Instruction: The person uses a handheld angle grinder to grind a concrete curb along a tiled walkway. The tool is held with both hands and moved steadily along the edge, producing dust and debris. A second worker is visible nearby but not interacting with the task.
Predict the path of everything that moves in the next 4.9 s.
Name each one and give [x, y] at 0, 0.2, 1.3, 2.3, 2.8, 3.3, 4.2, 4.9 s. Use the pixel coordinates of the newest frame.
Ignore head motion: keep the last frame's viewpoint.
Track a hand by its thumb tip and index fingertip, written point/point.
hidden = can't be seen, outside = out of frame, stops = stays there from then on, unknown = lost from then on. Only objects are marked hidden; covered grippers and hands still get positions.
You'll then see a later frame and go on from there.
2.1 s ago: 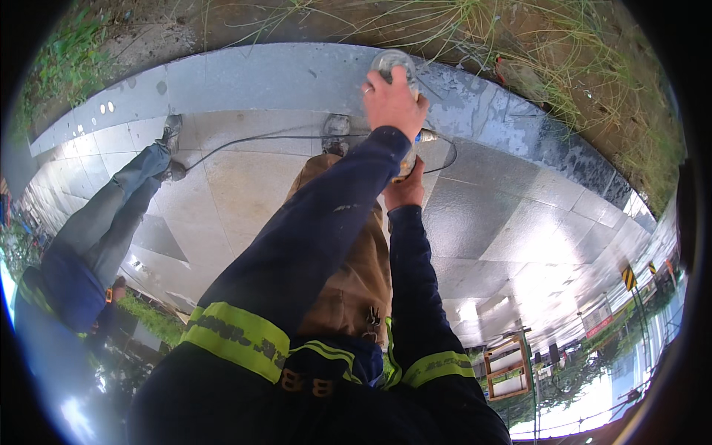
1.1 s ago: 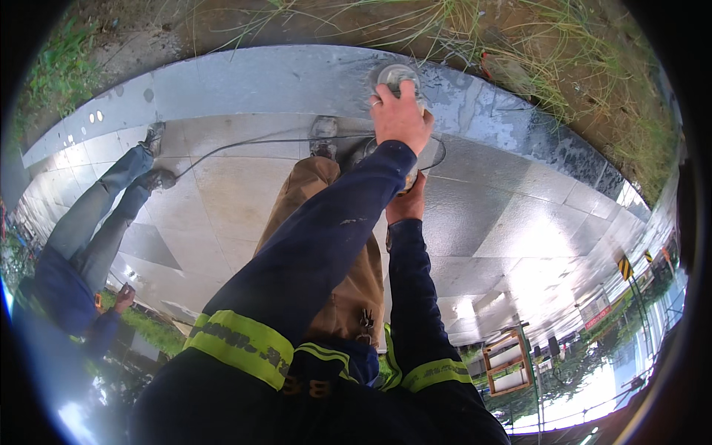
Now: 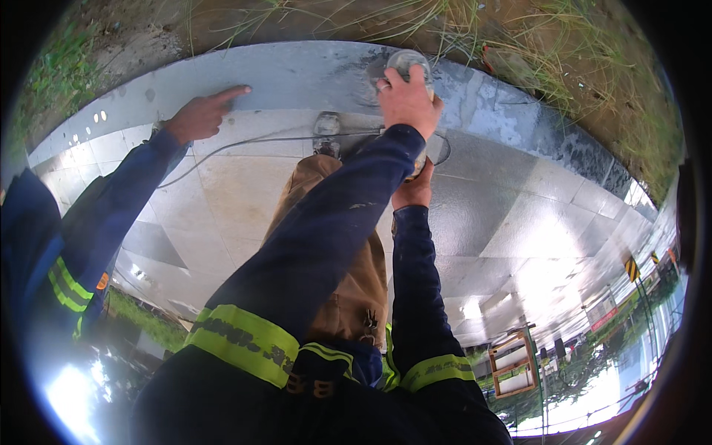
corded angle grinder: [412, 112] [401, 106] [401, 118] [398, 108] [386, 110] [387, 118] [383, 121] [378, 134]
left hand: [435, 101]/[414, 74] [424, 94]/[401, 69] [422, 105]/[401, 81] [420, 92]/[399, 68] [405, 97]/[382, 72] [406, 101]/[382, 78] [399, 102]/[379, 79] [394, 115]/[372, 95]
right hand: [385, 162]/[419, 149] [378, 162]/[413, 147] [378, 173]/[416, 157] [373, 168]/[410, 148] [371, 177]/[401, 152] [373, 184]/[401, 156] [373, 186]/[398, 158] [373, 198]/[396, 167]

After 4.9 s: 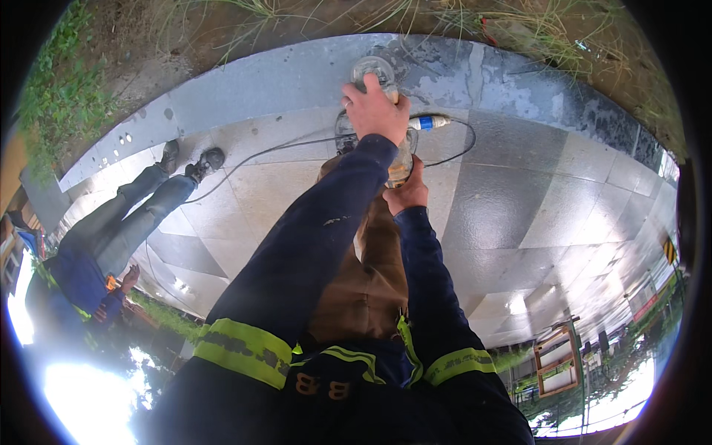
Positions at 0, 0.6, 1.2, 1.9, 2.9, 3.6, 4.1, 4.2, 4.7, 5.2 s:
corded angle grinder: [388, 119] [394, 102] [387, 114] [381, 105] [389, 106] [390, 119] [377, 109] [377, 102] [371, 114] [374, 119]
left hand: [400, 97]/[374, 81] [409, 83]/[379, 65] [397, 93]/[369, 79] [391, 79]/[362, 67] [401, 86]/[376, 69] [401, 100]/[376, 84] [388, 86]/[358, 72] [388, 81]/[358, 64] [380, 91]/[348, 77] [383, 98]/[354, 83]
right hand: [393, 185]/[413, 152] [398, 173]/[419, 139] [395, 182]/[413, 149] [391, 169]/[407, 137] [391, 173]/[410, 141] [393, 186]/[412, 154] [386, 172]/[402, 139] [384, 170]/[401, 137] [380, 179]/[398, 145] [384, 185]/[401, 153]

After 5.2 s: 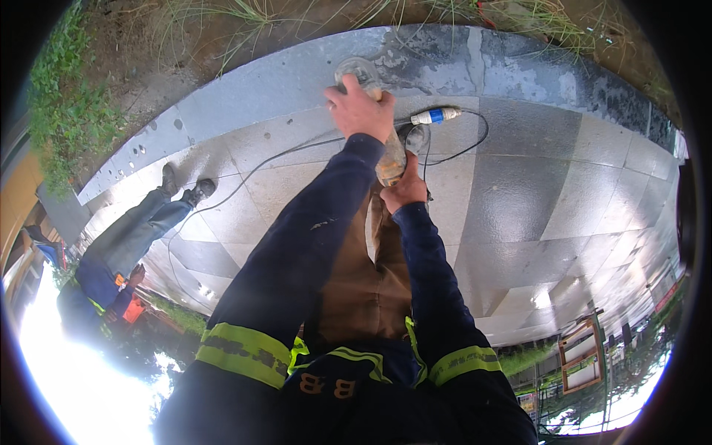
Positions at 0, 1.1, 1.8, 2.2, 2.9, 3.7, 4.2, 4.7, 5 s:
corded angle grinder: [376, 118] [383, 112] [384, 122] [379, 120] [370, 119] [394, 119] [381, 117] stops
left hand: [383, 96]/[353, 83] [389, 90]/[360, 75] [392, 99]/[363, 85] [386, 98]/[358, 83] [376, 98]/[348, 86] [405, 100]/[375, 85] [388, 96]/[357, 84] [394, 88]/[362, 74] [396, 96]/[365, 82]

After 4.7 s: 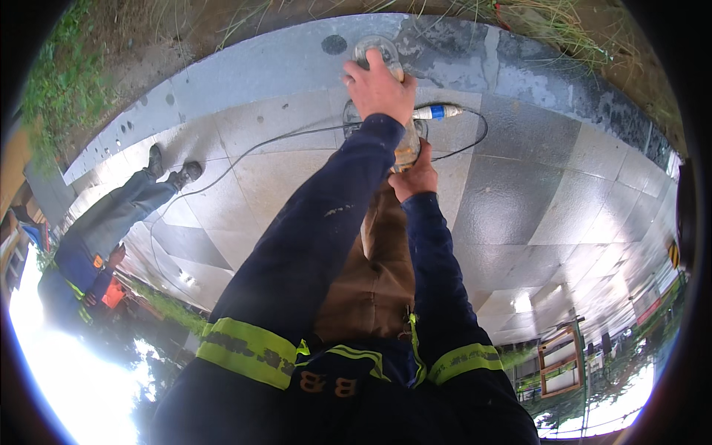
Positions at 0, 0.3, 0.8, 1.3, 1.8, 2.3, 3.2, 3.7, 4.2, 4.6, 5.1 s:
corded angle grinder: [393, 101] [393, 107] [400, 112] [398, 126] [393, 107] [382, 118] [396, 118] [409, 122] [419, 131] [408, 132] [420, 133]
left hand: [406, 76]/[375, 59] [407, 85]/[377, 67] [412, 89]/[382, 71] [409, 106]/[381, 89] [408, 90]/[378, 69] [395, 94]/[365, 79] [412, 101]/[384, 82] [425, 96]/[391, 77] [437, 113]/[418, 79] [423, 111]/[403, 77] [439, 113]/[419, 79]
right hand: [400, 172]/[419, 138] [403, 179]/[421, 144] [404, 182]/[425, 148] [398, 192]/[421, 163] [397, 181]/[417, 148] [392, 186]/[411, 153] [395, 187]/[417, 157] [407, 189]/[427, 159] [410, 196]/[434, 169] [403, 199]/[426, 170] [411, 200]/[436, 171]

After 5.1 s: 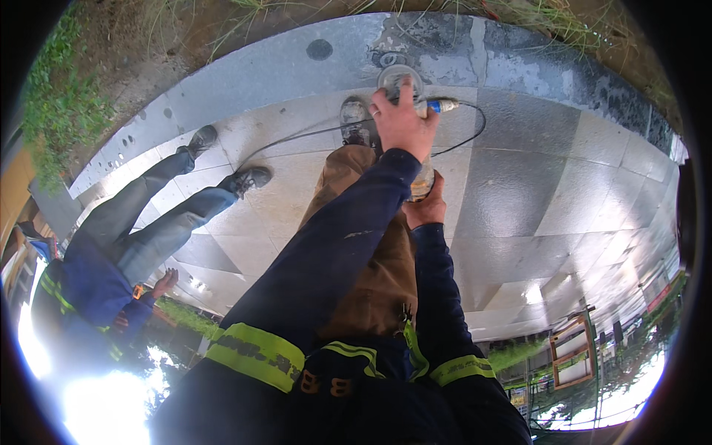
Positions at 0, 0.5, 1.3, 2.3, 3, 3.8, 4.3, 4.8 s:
corded angle grinder: [412, 131] [414, 128] [410, 136] [406, 130] [405, 123] [441, 127] [445, 122] [437, 116]
left hand: [429, 110]/[406, 78] [432, 108]/[409, 74] [426, 119]/[402, 85] [423, 113]/[400, 79] [422, 103]/[394, 73] [461, 109]/[440, 75] [466, 105]/[447, 70] [458, 100]/[437, 65]
right hand: [408, 198]/[431, 168] [412, 195]/[435, 166] [409, 202]/[432, 171] [404, 197]/[424, 168] [407, 189]/[427, 160] [432, 193]/[455, 166] [433, 190]/[458, 161] [428, 186]/[453, 159]

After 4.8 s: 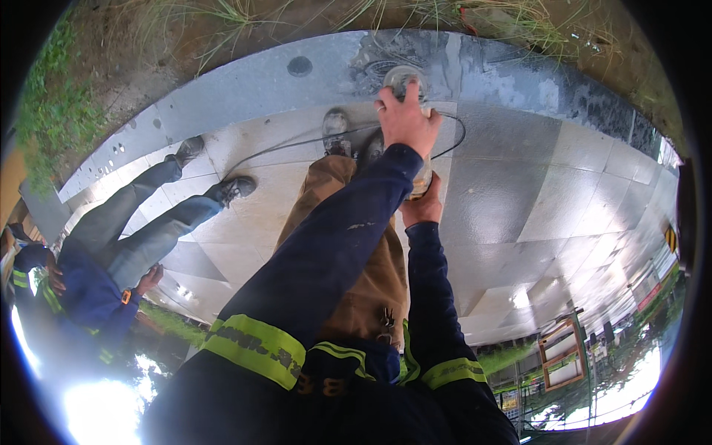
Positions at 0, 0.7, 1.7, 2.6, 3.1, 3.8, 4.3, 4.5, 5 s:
corded angle grinder: [412, 130] [379, 124] [398, 113] [445, 95] [422, 96] [441, 112] [433, 104] [421, 111] [440, 97]
left hand: [432, 114]/[412, 81] [394, 103]/[366, 76] [418, 90]/[390, 61] [470, 80]/[449, 47] [439, 76]/[413, 46] [462, 95]/[444, 60] [453, 86]/[432, 52] [439, 93]/[417, 59] [458, 79]/[435, 46]
right hand: [404, 197]/[428, 170] [385, 192]/[404, 160] [400, 180]/[421, 152] [431, 163]/[458, 135] [418, 164]/[441, 136] [428, 178]/[454, 151] [420, 164]/[448, 143] [417, 178]/[439, 151] [429, 161]/[455, 137]

